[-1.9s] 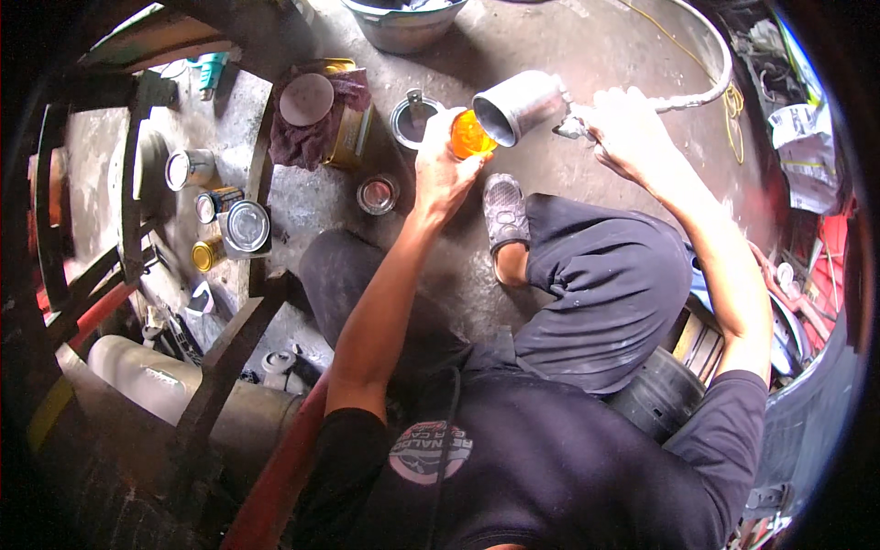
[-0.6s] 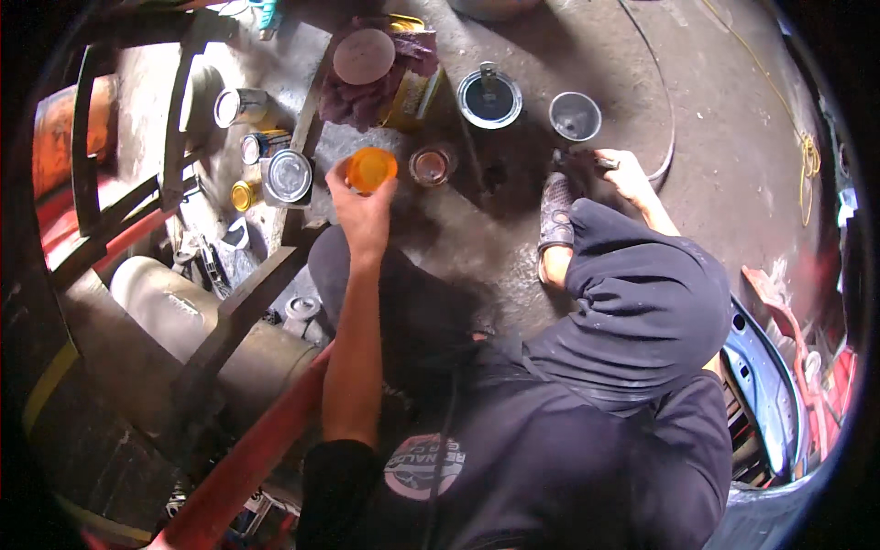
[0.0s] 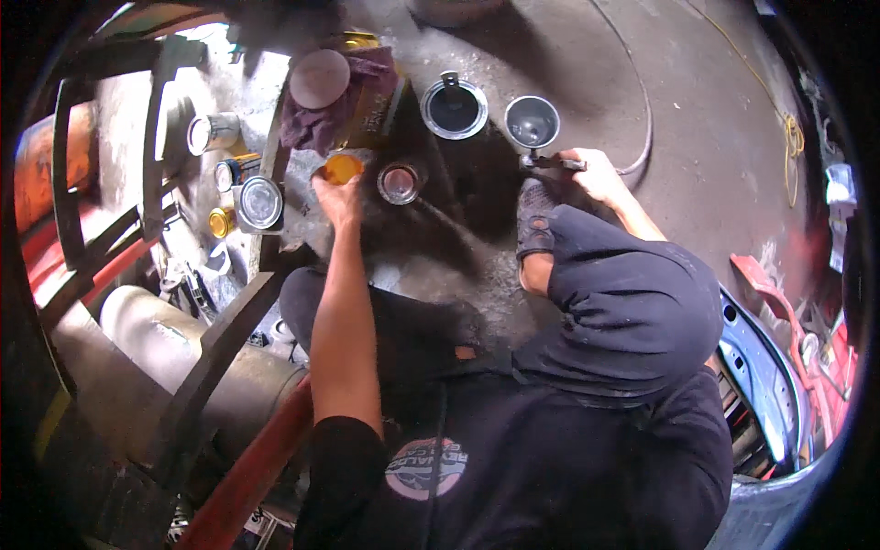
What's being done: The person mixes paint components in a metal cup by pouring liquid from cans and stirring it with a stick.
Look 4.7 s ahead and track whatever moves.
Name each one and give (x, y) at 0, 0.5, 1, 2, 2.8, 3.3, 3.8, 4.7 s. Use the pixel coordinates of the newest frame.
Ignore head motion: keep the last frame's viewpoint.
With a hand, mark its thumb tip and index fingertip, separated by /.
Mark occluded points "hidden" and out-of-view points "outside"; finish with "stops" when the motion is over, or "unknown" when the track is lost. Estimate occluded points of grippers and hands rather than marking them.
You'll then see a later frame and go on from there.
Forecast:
orange plastic measuring cup: (341, 169) (345, 165) (345, 163) (369, 119) (355, 168) (393, 177) (433, 164) (430, 173)
spray gun with metal cup and hose: (533, 137) (553, 135) (543, 143) (532, 133) (497, 141) (489, 136) (496, 136) (536, 142)
left hand: (357, 173)/(326, 168) (361, 171)/(330, 165) (361, 169)/(331, 162) outside/(149, 538) (367, 181)/(343, 164) (411, 194)/(374, 154) (446, 182)/(418, 142) (440, 195)/(410, 151)
right hand: (578, 176)/(559, 155) (587, 171)/(575, 153) (593, 176)/(577, 157) (580, 170)/(562, 153) (570, 170)/(552, 153) (575, 150)/(557, 140) (583, 154)/(574, 151) (593, 171)/(572, 156)

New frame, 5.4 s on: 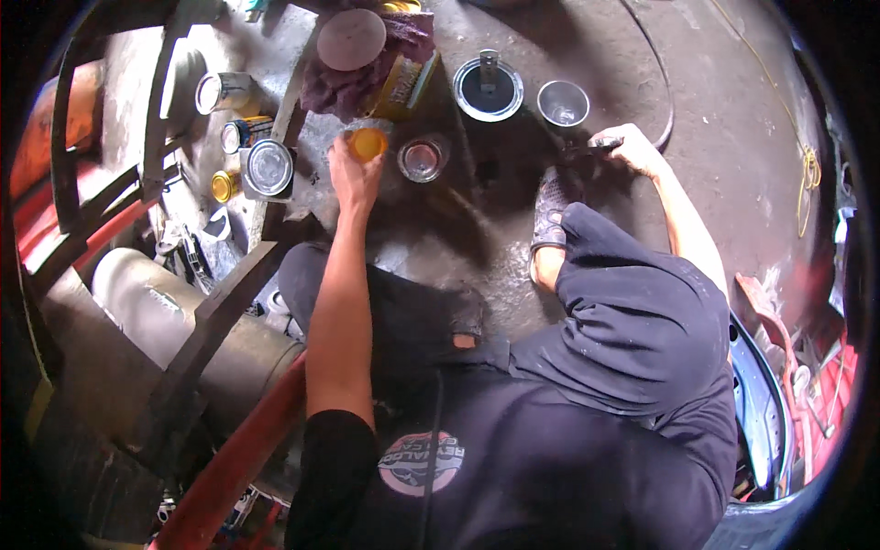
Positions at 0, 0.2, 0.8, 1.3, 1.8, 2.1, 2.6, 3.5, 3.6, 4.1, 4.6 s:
spray gun with metal cup and hose: (568, 121) (563, 117) (563, 115) (566, 116) (559, 116) (562, 131) (559, 133) (558, 129) (557, 128) (556, 126) (554, 134)
small tin can with red and green label: (422, 158) (422, 158) (422, 158) (429, 158) (477, 155) (481, 156) (490, 154) (463, 168) stops
left hand: (378, 152)/(350, 135) (384, 154)/(358, 136) (392, 180)/(368, 154) (453, 172)/(408, 143) (501, 181)/(459, 137) (511, 181)/(461, 129) (490, 189)/(465, 124) (460, 191)/(436, 139) (461, 193)/(434, 140) (455, 195)/(436, 144) (456, 200)/(434, 142)
right hand: (614, 158)/(592, 142) (612, 153)/(596, 132) (619, 127)/(604, 90) (615, 149)/(599, 124) (611, 149)/(601, 133) (615, 158)/(598, 142) (613, 160)/(594, 145) (610, 155)/(593, 139) stops

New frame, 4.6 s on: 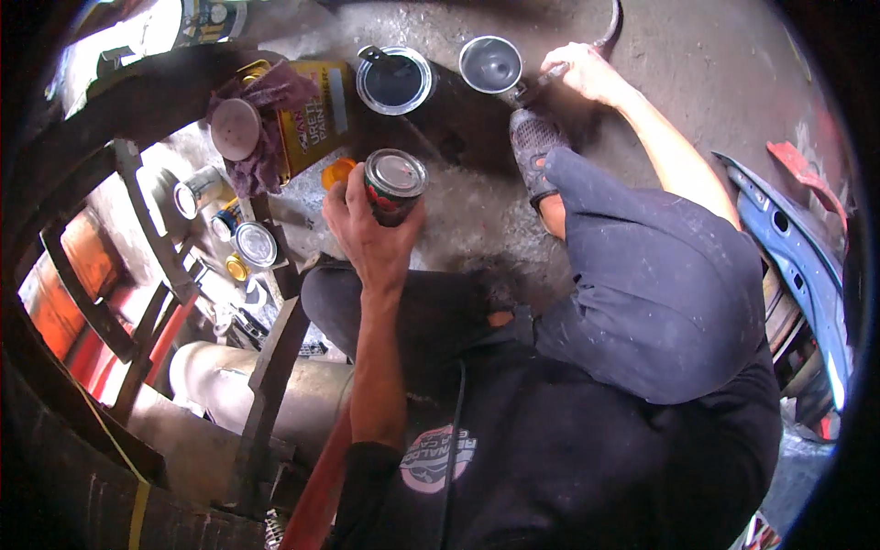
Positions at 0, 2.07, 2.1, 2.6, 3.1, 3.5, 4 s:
spray gun with metal cup and hose: (502, 77) (438, 160) (438, 160) (438, 164) stops
small tin can with red and green label: (393, 184) (399, 189) (399, 189) (398, 190) (405, 201) (408, 203) (413, 207)
left hand: (416, 201)/(361, 165) (392, 230)/(379, 154) (391, 229)/(376, 154) (409, 230)/(366, 164) (415, 234)/(371, 167) (415, 238)/(372, 165) (415, 242)/(380, 170)
right hand: (566, 73)/(546, 67) (518, 148)/(492, 141) (518, 148)/(492, 141) (514, 146)/(490, 146) (514, 152)/(491, 152) (514, 157)/(491, 158) (515, 158)/(491, 160)

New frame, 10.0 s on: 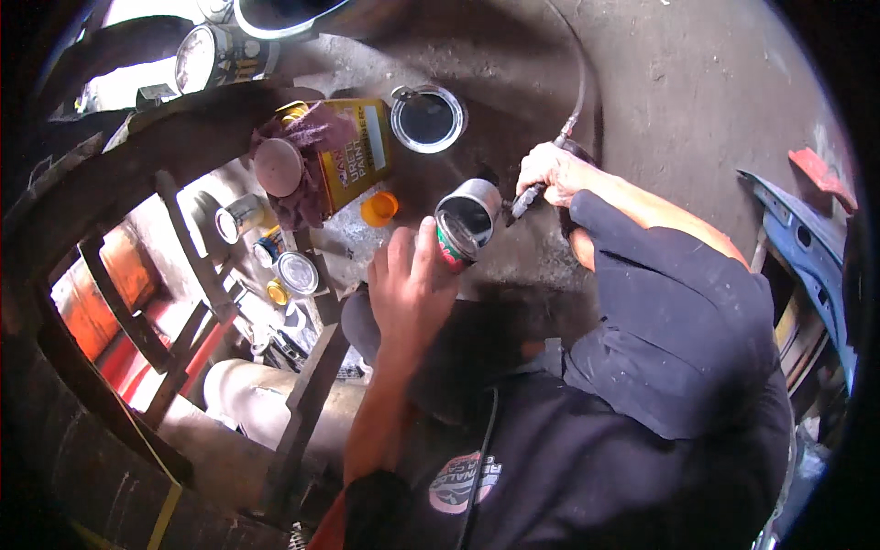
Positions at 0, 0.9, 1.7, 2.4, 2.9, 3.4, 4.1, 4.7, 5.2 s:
spray gun with metal cup and hose: (481, 209) (483, 203) (515, 132) (502, 95) stops
small tin can with red and green label: (452, 242) (441, 237) (413, 191) (425, 202) stops
open paint can with green and white label: (428, 118) (428, 118) (428, 118) (428, 118) (428, 118) (431, 117) (423, 100) (424, 92) (422, 76)
perforated metal stirring stick: (407, 95) (407, 95) (407, 95) (407, 95) (407, 95) (407, 95) (420, 88) (408, 85) (426, 57)
left hand: (448, 270)/(426, 215) (449, 259)/(408, 213) (453, 192)/(394, 182) (447, 221)/(406, 214) (500, 167)/(440, 159) (484, 121)/(403, 124) (466, 102)/(398, 104) (463, 95)/(390, 96) (418, 113)/(384, 84)
right hand: (543, 184)/(520, 186) (548, 183)/(525, 185) (591, 129)/(564, 121) (579, 98)/(560, 88) (584, 87)/(547, 57) (496, 74)/(476, 59) (430, 92)/(429, 86) (423, 83)/(420, 74) (439, 47)/(440, 48)

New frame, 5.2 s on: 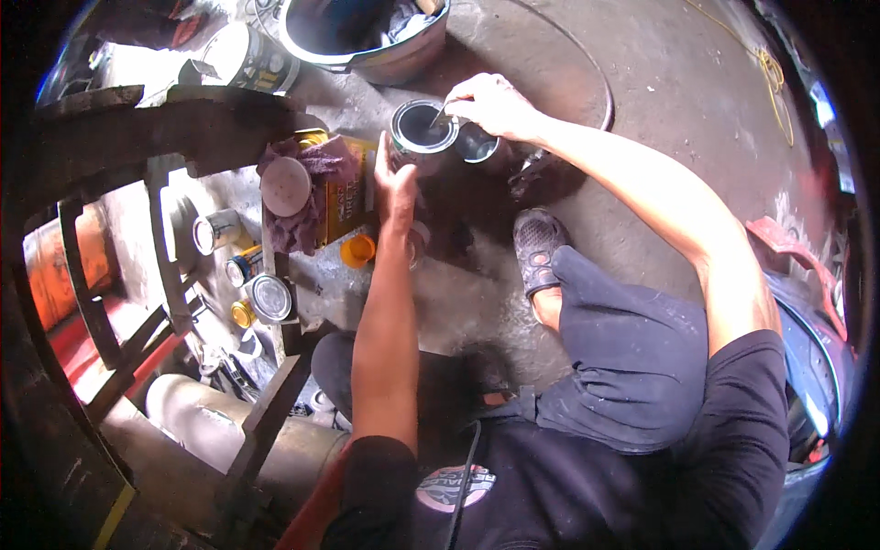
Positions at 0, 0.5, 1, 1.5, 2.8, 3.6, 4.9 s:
open paint can with green and white label: (424, 132) (425, 128) (413, 116) (423, 122) (424, 131) (419, 135) (440, 129)
perforated metal stirring stick: (439, 115) (440, 115) (436, 110) (453, 115) (485, 107) (486, 129) (502, 151)
left hand: (413, 165)/(387, 131) (400, 135)/(394, 142) (402, 135)/(368, 124) (417, 145)/(371, 111) (416, 152)/(378, 133) (420, 152)/(377, 140) (468, 181)/(403, 119)
right hand: (449, 108)/(449, 109) (447, 113)/(447, 108) (451, 110)/(449, 103) (470, 123)/(464, 113) (536, 84)/(527, 88) (488, 118)/(492, 113) (517, 172)/(519, 168)

